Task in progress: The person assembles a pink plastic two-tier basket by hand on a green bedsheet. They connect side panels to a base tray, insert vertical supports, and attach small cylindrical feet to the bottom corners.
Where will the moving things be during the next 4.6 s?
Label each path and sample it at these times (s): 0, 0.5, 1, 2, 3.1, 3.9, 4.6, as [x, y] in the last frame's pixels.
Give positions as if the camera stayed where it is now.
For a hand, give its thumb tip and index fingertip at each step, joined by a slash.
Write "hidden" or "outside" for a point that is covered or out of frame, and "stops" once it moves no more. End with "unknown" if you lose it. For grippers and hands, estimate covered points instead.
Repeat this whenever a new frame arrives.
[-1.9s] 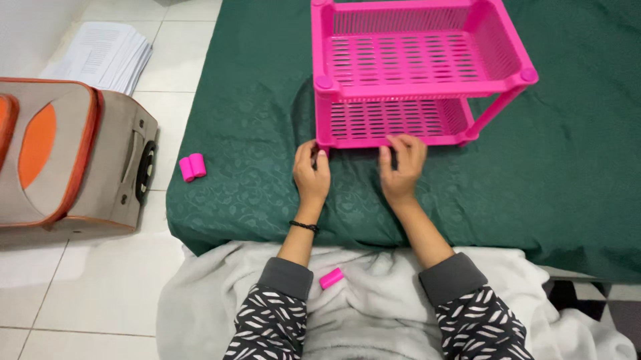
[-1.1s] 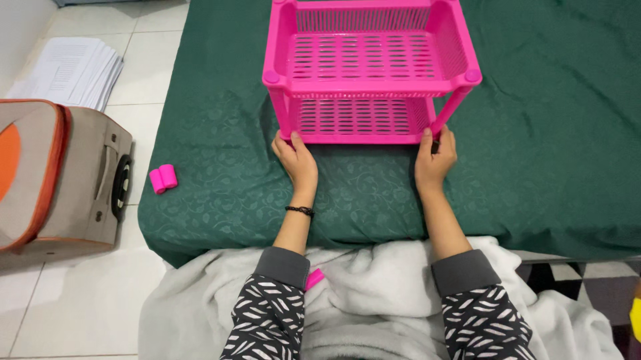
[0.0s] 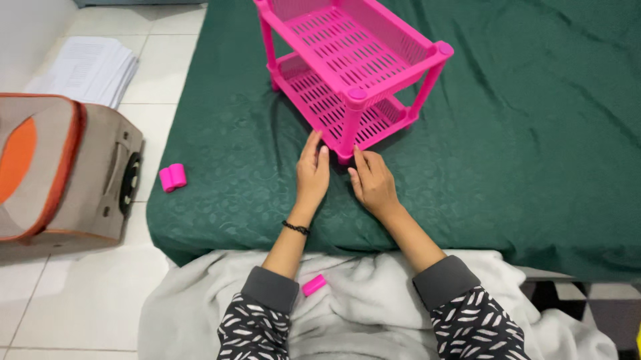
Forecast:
pink two-tier plastic basket rack: [349, 75] [343, 76] [340, 76] [340, 76] [340, 76] [340, 76] [368, 47]
small pink cylindrical foot: [166, 179] [166, 179] [173, 182] [230, 181] [331, 176] [359, 171] [420, 149]
left hand: [324, 148]/[319, 131] [257, 170]/[252, 160] [187, 194]/[168, 173] [235, 190]/[232, 175] [328, 182]/[325, 170] [309, 157]/[306, 138] [390, 124]/[386, 111]
right hand: [350, 169]/[357, 148] [333, 169]/[335, 152] [346, 167]/[350, 150] [348, 170]/[353, 151] [341, 180]/[337, 170] [362, 173]/[358, 166] [422, 153]/[421, 146]

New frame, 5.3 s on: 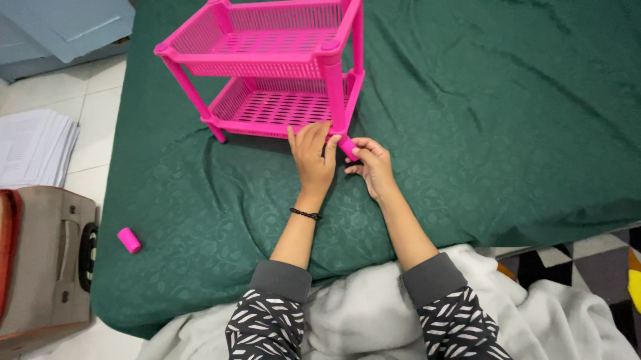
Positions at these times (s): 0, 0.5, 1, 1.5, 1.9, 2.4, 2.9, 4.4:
pink two-tier plastic basket rack: [275, 66] [273, 66] [275, 65] [274, 67] [274, 71] [277, 72] [277, 94] [252, 121]
small pink cylindrical foot: [349, 148] [348, 148] [345, 148] [346, 148] [349, 149] hidden hidden [241, 214]
left hand: [338, 136]/[330, 123] [341, 137]/[333, 124] [341, 136]/[334, 124] [343, 137]/[336, 126] [346, 139]/[338, 128] [347, 148]/[334, 135] [333, 179]/[319, 167] [231, 208]/[220, 189]
right hand: [356, 149]/[351, 142] [352, 150]/[347, 142] [350, 151]/[348, 139] [350, 150]/[349, 139] [352, 149]/[352, 144] [355, 151]/[350, 145] [378, 147]/[377, 138] [324, 199]/[323, 175]

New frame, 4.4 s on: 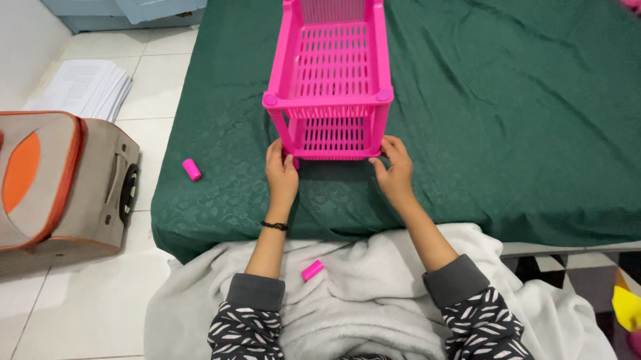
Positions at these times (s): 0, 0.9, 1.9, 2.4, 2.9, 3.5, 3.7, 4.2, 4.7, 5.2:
small pink cylindrical foot: [296, 163] [266, 121] [252, 107] [259, 109] [258, 111] [254, 113] [255, 113] hidden hidden hidden
small pink cylindrical foot: [191, 170] [191, 170] [200, 172] [203, 168] [267, 154] [277, 159] stops
left hand: [289, 156]/[284, 138] [253, 137]/[253, 123] [204, 164]/[188, 160] [208, 169]/[196, 160] [271, 158]/[254, 145] [278, 163]/[267, 149] [278, 164]/[269, 149] [281, 160]/[268, 147] stops
right hand: [372, 160]/[377, 138] [315, 166]/[324, 152] [312, 157]/[320, 136] [333, 139]/[331, 142] [325, 139]/[325, 146] [322, 128]/[319, 134] [321, 128]/[319, 135] [317, 131]/[316, 137] stops

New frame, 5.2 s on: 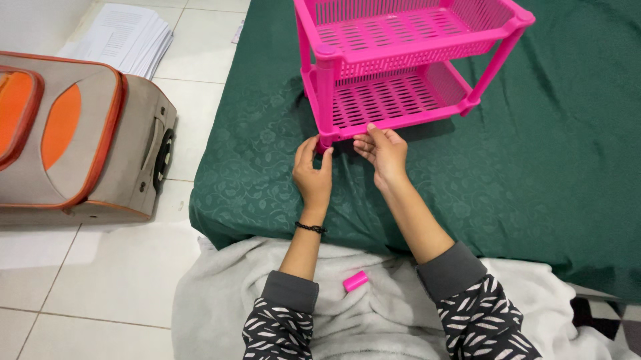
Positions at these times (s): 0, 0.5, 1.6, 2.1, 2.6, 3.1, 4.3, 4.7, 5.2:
pink two-tier plastic basket rack: [399, 60] [399, 66] [396, 66] [396, 65] [400, 69] [393, 69] [382, 102] stops
small pink cylindrical foot: [322, 146] [322, 148] [319, 150] [316, 150] [318, 151] [316, 151] [308, 153] stops
small pink cylindrical foot: [355, 281] [355, 281] [355, 281] [355, 281] [355, 281] [355, 281] [355, 281] [351, 278] [366, 254]
left hand: [329, 149]/[318, 137] [330, 146]/[317, 137] [315, 151]/[303, 143] [303, 131]/[318, 148] [308, 136]/[320, 148] [306, 141]/[302, 143] [354, 273]/[351, 263] [349, 282]/[349, 273] [368, 263]/[371, 244]
right hand: [373, 125]/[370, 132] [369, 129]/[366, 135] [364, 133]/[360, 139] [362, 135]/[359, 140] [362, 136]/[360, 142] [363, 140]/[359, 146] [431, 165]/[428, 164] [430, 171]/[426, 170] [432, 171]/[429, 169]

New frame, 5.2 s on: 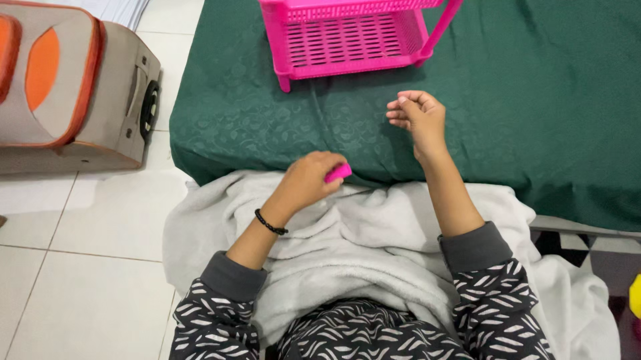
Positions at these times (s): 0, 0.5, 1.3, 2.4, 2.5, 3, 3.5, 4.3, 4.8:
pink two-tier plastic basket rack: [353, 32] [353, 32] [353, 32] outside outside outside outside outside outside
small pink cylindrical foot: [284, 84] [284, 84] [284, 84] [292, 81] [291, 80] [298, 74] stops
small pink cylindrical foot: [339, 173] [363, 117] [417, 95] [450, 63] [446, 64] [437, 62] stops
left hand: [340, 182]/[343, 164] [363, 128]/[362, 107] [415, 97]/[417, 85] [406, 62]/[400, 49] [408, 57]/[399, 44] [414, 53]/[404, 40] [415, 55]/[405, 41] [416, 58]/[407, 44] [419, 63]/[409, 48]
right hand: [403, 97]/[400, 96] [419, 103]/[414, 100] [421, 103]/[418, 93] [444, 68]/[457, 55] [442, 69]/[455, 55] [433, 68]/[446, 52] stops

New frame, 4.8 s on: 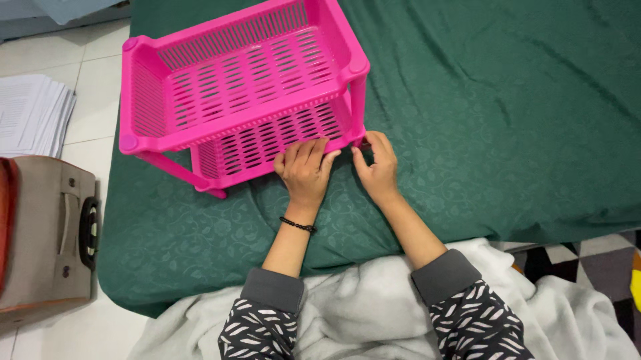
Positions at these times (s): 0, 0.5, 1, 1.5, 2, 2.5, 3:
pink two-tier plastic basket rack: [250, 98] [258, 97] [259, 96] [282, 85] [350, 98] [345, 109] [342, 103]
small pink cylindrical foot: [218, 193] [214, 194] [210, 193] [224, 186] [274, 191] [270, 199] hidden
small pink cylindrical foot: [358, 143] [357, 144] [354, 143] [370, 145] [423, 168] stops
left hand: [339, 152]/[324, 139] [323, 168]/[307, 153] [170, 188]/[168, 173] [193, 167]/[210, 152] [257, 168]/[270, 162] [221, 159]/[232, 140] [236, 120]/[245, 122]
right hand: [355, 149]/[362, 134] [353, 149]/[360, 135] [374, 118]/[368, 110] [395, 104]/[381, 103] [462, 129]/[441, 128] [513, 111]/[474, 110] [475, 77]/[448, 92]

